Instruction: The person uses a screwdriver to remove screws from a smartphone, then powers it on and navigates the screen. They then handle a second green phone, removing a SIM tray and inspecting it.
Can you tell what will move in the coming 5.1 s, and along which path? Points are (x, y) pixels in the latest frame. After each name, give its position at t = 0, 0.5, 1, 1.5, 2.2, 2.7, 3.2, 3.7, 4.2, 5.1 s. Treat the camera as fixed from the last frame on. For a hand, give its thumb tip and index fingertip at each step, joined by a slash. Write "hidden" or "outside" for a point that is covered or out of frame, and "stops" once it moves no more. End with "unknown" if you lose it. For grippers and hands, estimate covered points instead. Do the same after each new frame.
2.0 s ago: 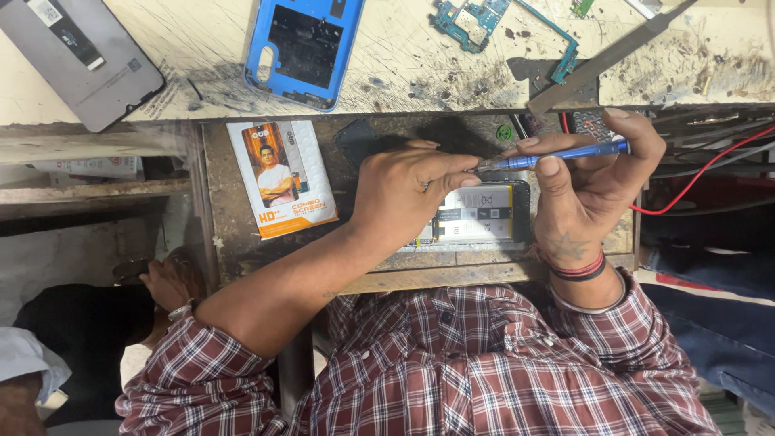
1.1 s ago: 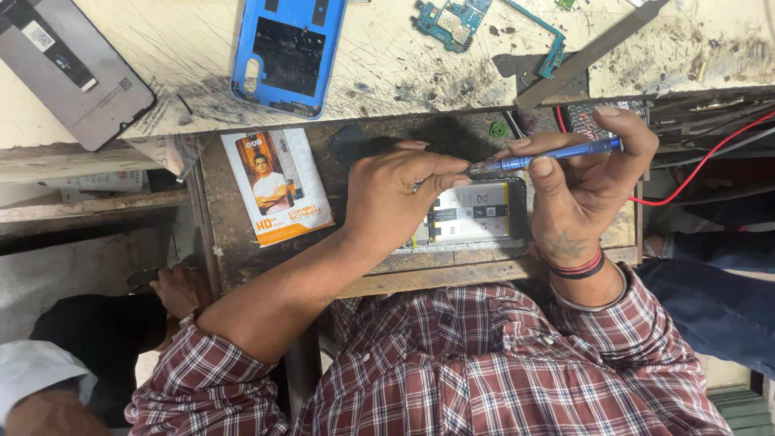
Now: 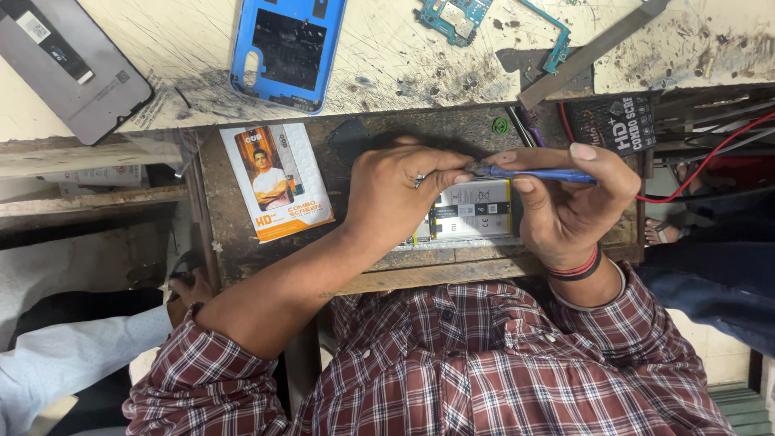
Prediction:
blue precision screwdriver: (538, 173) (542, 164) (613, 189) (592, 185) (562, 189) (563, 177) (556, 171) (557, 170) (554, 168) (541, 212)
left hand: (469, 177)/(466, 162) (465, 161)/(467, 142) (466, 205)/(477, 203) (461, 215)/(470, 215) (462, 215)/(470, 215) (464, 214)/(472, 212) (467, 210)/(472, 209) (467, 208)/(473, 206) (471, 201)/(476, 202) (470, 201)/(462, 193)
right hand: (523, 176)/(578, 151) (529, 166)/(586, 131) (588, 190)/(675, 163) (570, 180)/(639, 157) (557, 193)/(574, 168) (547, 178)/(569, 147) (546, 175)/(570, 141) (544, 176)/(565, 140) (539, 178)/(578, 138) (519, 212)/(581, 199)

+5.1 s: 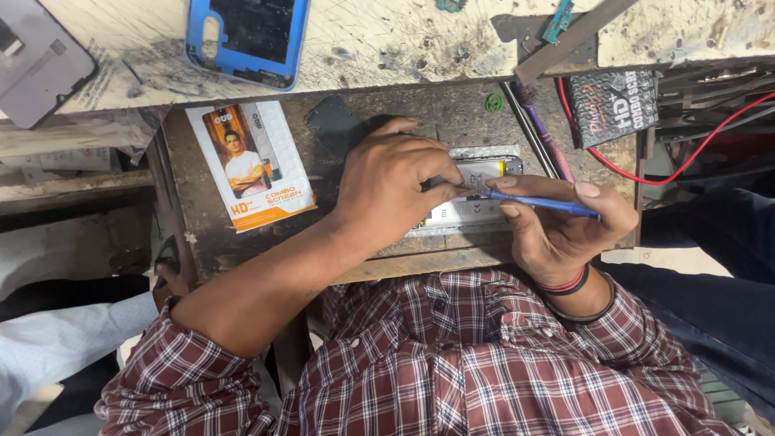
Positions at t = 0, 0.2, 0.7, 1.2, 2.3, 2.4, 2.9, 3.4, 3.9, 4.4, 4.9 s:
blue precision screwdriver: (533, 202) (532, 204) (531, 207) (607, 225) (546, 243) (550, 233) (556, 231) (547, 234) (542, 241) stops
left hand: (456, 189)/(448, 181) (457, 188)/(448, 182) (463, 196)/(447, 187) (463, 223)/(466, 177) (466, 221)/(470, 177) stops
right hand: (509, 201)/(577, 189) (510, 201)/(577, 189) (509, 205)/(573, 197) (588, 227)/(663, 210) (538, 256)/(551, 252) (526, 235)/(571, 217) (527, 231)/(576, 212) (531, 235)/(561, 227) (535, 239)/(552, 239) (527, 256)/(550, 248) (526, 232)/(547, 231)

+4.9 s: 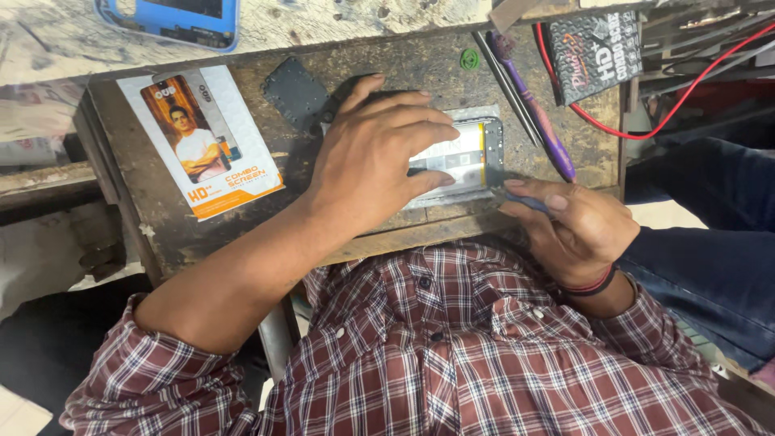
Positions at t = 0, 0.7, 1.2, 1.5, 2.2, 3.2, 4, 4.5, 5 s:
blue precision screwdriver: (523, 200) (522, 204) (519, 205) (574, 183) (513, 108) stops
smartphone with yellow rubber band: (429, 161) (429, 161) (429, 161) (429, 161) (417, 169) (454, 130) (388, 174) (385, 177) (418, 145)
left hand: (445, 181)/(450, 135) (443, 185)/(447, 139) (442, 183)/(446, 138) (448, 183)/(449, 134) (425, 121)/(423, 85) (420, 140)/(422, 68) (403, 161)/(409, 148) (414, 154)/(415, 144) (388, 111)/(421, 129)
right hand: (507, 193)/(530, 189) (503, 206)/(552, 197) (525, 193)/(517, 185) (539, 169)/(607, 149) (447, 211)/(436, 154) (490, 147)/(494, 120) (448, 180)/(436, 169) (443, 177)/(431, 172) (470, 154)/(449, 135)

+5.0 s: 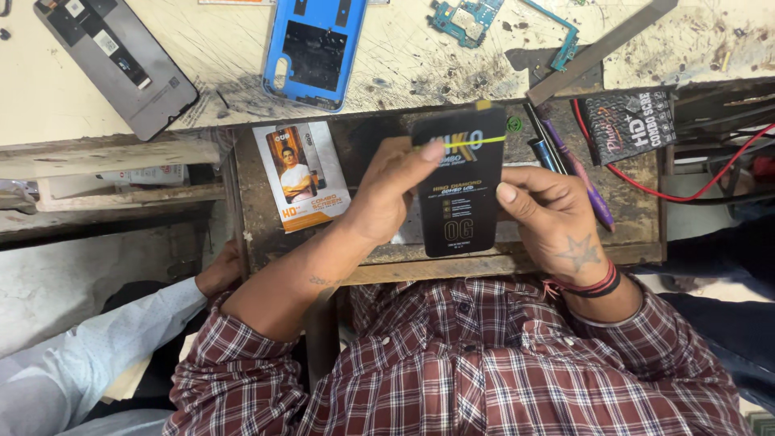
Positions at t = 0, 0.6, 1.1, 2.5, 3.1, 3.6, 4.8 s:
smartphone with yellow rubber band: (460, 182) (462, 172) (461, 174) (450, 163) (452, 165) (453, 168) (469, 163)
left hand: (436, 148)/(463, 165) (407, 141)/(496, 143) (408, 136)/(486, 138) (387, 128)/(475, 126) (392, 129)/(478, 130) (394, 132)/(481, 128) (420, 119)/(506, 117)
right hand: (505, 190)/(487, 175) (500, 183)/(484, 179) (482, 198)/(490, 139) (480, 235)/(485, 190) (494, 232)/(504, 168) (481, 220)/(498, 154) (540, 232)/(551, 199)

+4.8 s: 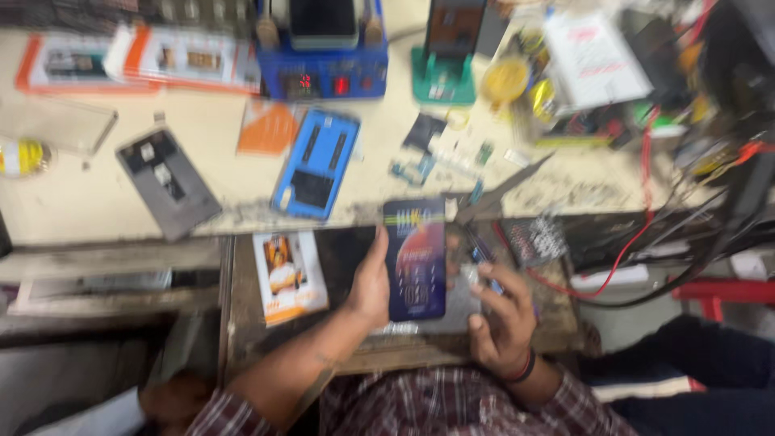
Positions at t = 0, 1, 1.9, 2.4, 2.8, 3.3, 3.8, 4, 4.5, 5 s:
right hand: (474, 312)/(478, 283) (429, 346)/(421, 313) (455, 336)/(447, 309) (452, 331)/(447, 308) (431, 341)/(429, 305) (425, 324)/(421, 289) (431, 310)/(434, 269) (439, 309)/(438, 270) (445, 322)/(437, 292) (411, 330)/(406, 291)

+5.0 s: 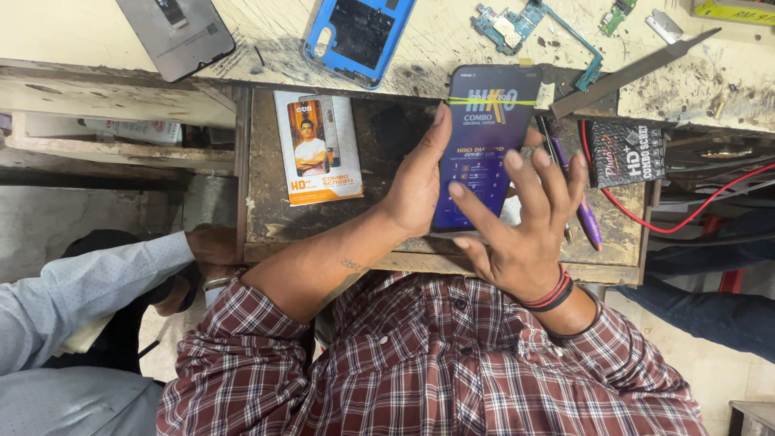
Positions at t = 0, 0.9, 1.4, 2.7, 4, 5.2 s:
smartphone with yellow rubber band: (483, 149) (476, 146) (474, 148) (469, 153) (466, 143) (115, 214)
left hand: (433, 107)/(511, 119) (423, 104)/(504, 109) (422, 106)/(502, 110) (419, 108)/(505, 111) (411, 101)/(495, 103) outside/(96, 156)
right hand: (452, 236)/(453, 190) (493, 249)/(491, 213) (491, 245)/(489, 213) (489, 240)/(485, 216) (488, 255)/(483, 230) (524, 234)/(511, 210)

